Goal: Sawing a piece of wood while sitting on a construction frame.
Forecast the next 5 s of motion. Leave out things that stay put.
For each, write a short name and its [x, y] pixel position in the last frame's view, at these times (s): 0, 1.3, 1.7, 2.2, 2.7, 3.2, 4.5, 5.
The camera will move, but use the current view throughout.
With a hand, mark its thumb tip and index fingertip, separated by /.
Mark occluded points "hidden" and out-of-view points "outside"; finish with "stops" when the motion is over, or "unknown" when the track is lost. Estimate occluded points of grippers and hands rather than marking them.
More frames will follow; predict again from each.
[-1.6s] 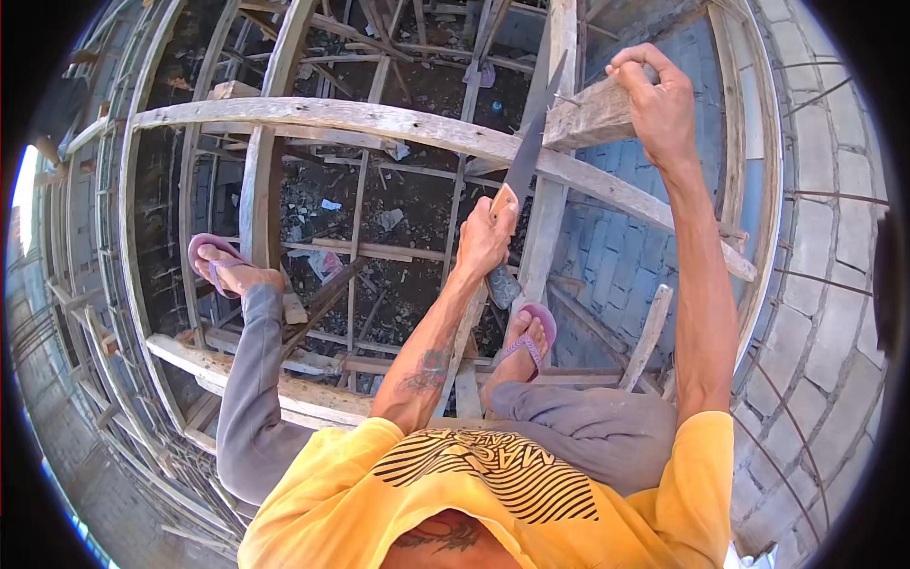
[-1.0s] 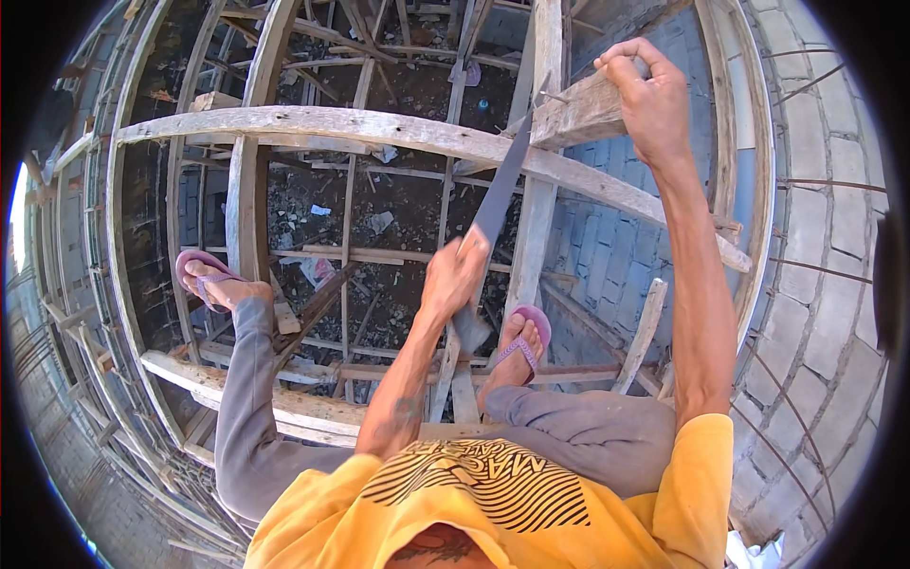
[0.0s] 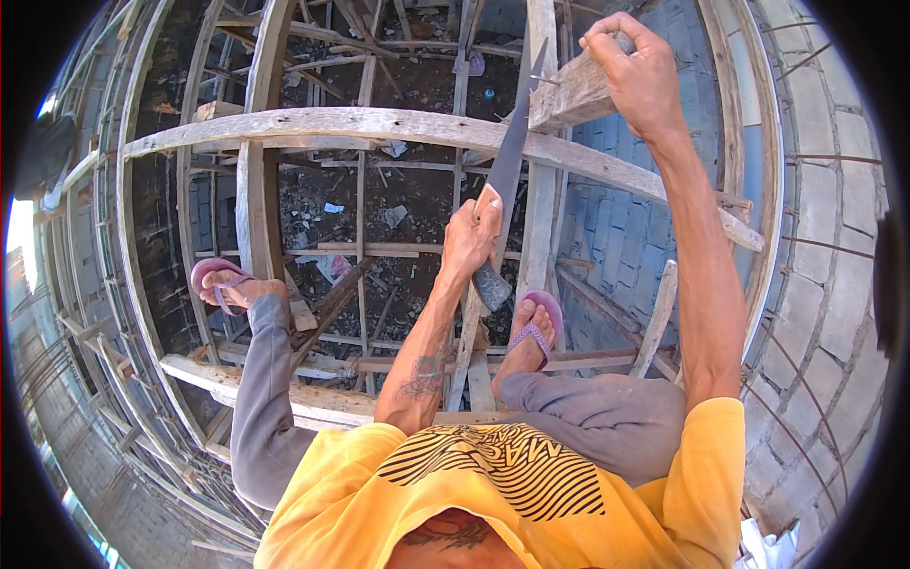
hand saw with wooden handle: [503, 171] [502, 178] [500, 165] [498, 144] [504, 159] [503, 152] [500, 216] [500, 211]
left hand: [498, 202]/[490, 222] [497, 214]/[488, 235] [496, 194]/[491, 221] [499, 176]/[494, 199] [503, 193]/[498, 218] [502, 183]/[496, 205] [492, 248]/[487, 273] [497, 245]/[492, 272]

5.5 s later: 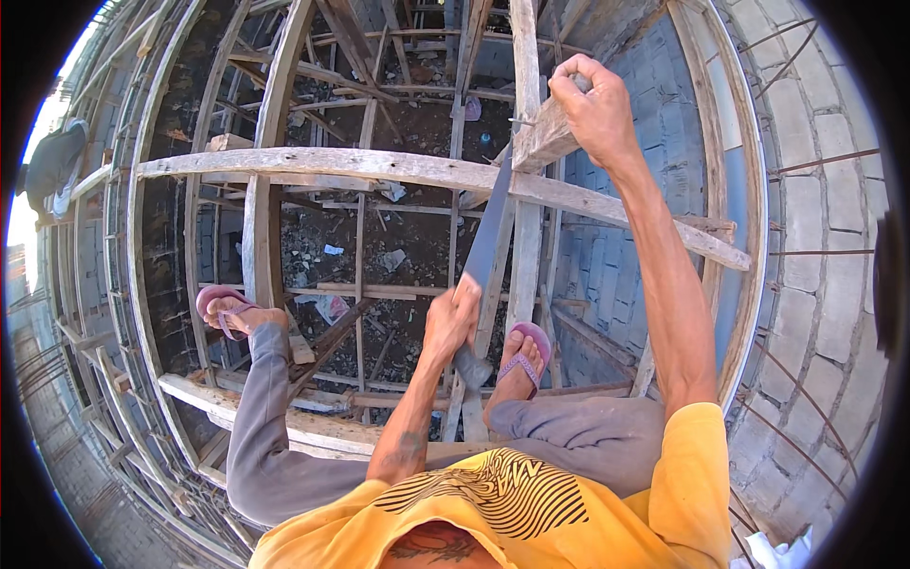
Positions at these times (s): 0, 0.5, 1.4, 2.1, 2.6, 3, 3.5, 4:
hand saw with wooden handle: [479, 256] [473, 275] [491, 203] [477, 199] [471, 191] [459, 267] [457, 267] [451, 271]
left hand: [476, 287]/[474, 310] [468, 306]/[463, 327] [485, 236]/[477, 255] [464, 242]/[452, 217] [457, 232]/[450, 204] [444, 306]/[439, 278] stops
right hand: [553, 81]/[555, 85] [564, 85]/[565, 91] [559, 79]/[558, 84] [577, 222]/[584, 183] [574, 219]/[596, 190] [591, 220]/[613, 196] stops

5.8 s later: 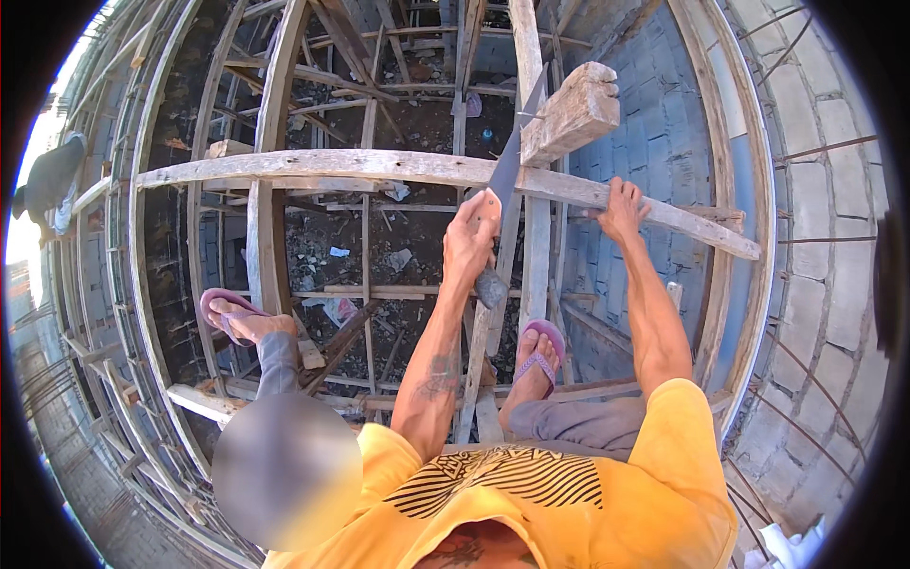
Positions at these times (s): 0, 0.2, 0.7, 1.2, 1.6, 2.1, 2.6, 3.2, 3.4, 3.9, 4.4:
hand saw with wooden handle: [499, 185] [498, 232] [511, 212] [512, 192] [508, 181] [501, 186] [495, 214] [496, 218] [500, 247] [521, 172] [491, 260]
left hand: [491, 233]/[480, 207] [489, 276]/[479, 247] [497, 257]/[485, 231] [501, 244]/[492, 219] [501, 232]/[489, 205] [496, 230]/[484, 206] [487, 252]/[477, 224] [494, 254]/[480, 232] [488, 290]/[476, 262] [511, 207]/[502, 203] [487, 291]/[477, 307]

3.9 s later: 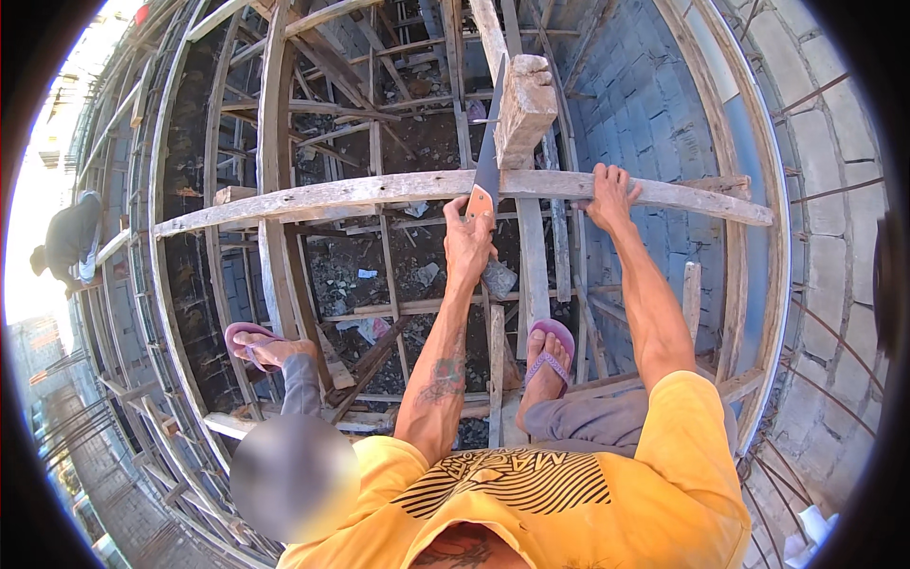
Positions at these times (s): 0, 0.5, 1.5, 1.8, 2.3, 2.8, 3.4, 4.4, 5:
hand saw with wooden handle: [486, 176] [471, 269] [477, 206] [466, 247] [465, 272] [475, 285] [474, 246] [467, 277] [455, 270]
left hand: [482, 213]/[475, 210] [471, 300]/[466, 317] [478, 238]/[472, 261] [467, 270]/[464, 291] [462, 298]/[458, 319] [474, 311]/[469, 330] [477, 268]/[474, 291] [465, 300]/[464, 320] [453, 294]/[451, 315]

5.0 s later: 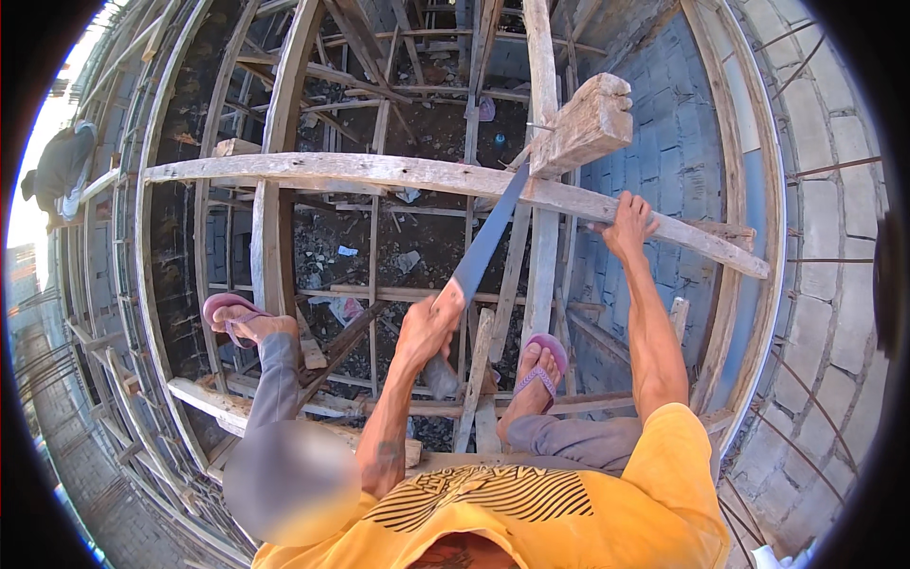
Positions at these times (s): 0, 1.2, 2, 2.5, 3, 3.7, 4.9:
hand saw with wooden handle: [471, 269] [503, 192] [482, 280] [487, 265] [492, 260] [480, 275] [502, 195]
left hand: [465, 293]/[457, 314] [499, 234]/[488, 256] [471, 305]/[464, 327] [479, 290]/[473, 313] [484, 286]/[477, 309] [476, 292]/[469, 318] [496, 234]/[492, 260]

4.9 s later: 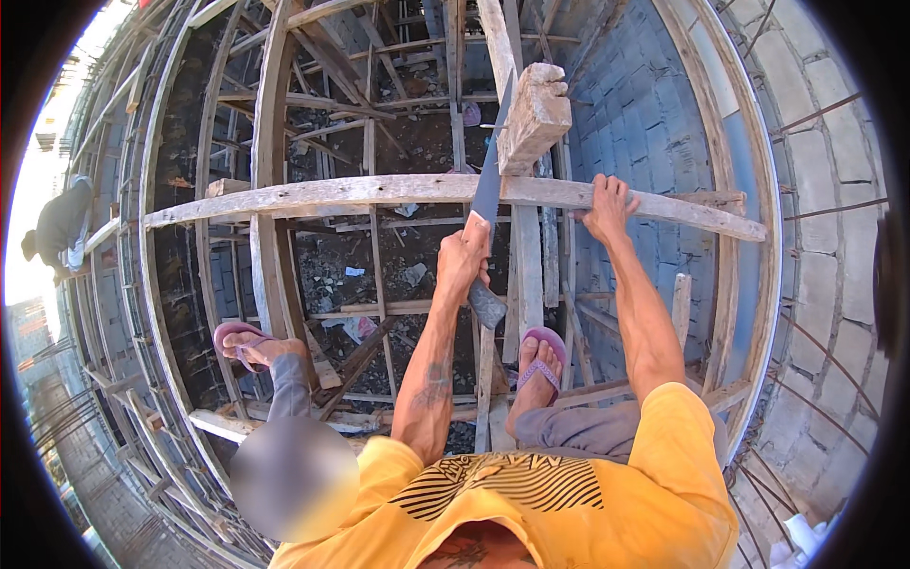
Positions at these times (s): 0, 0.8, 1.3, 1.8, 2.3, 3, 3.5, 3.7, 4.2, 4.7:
hand saw with wooden handle: [485, 199] [487, 256] [494, 239] [493, 231] [486, 249] [490, 209] [488, 194] [479, 284] [482, 280] [489, 268]
left hand: [483, 237]/[483, 262] [479, 285]/[478, 309] [484, 268]/[482, 291] [494, 258]/[489, 282] [480, 299]/[467, 270] [489, 252]/[483, 259] [490, 235]/[483, 246] [476, 310]/[471, 319] [476, 315]/[471, 321] [481, 302]/[475, 313]
right hand: [582, 214]/[600, 187] [590, 220]/[610, 191] [585, 214]/[604, 186] [589, 215]/[608, 186] [577, 119]/[572, 58] [533, 110]/[529, 75] [528, 116]/[525, 75] [542, 114]/[540, 75] stops

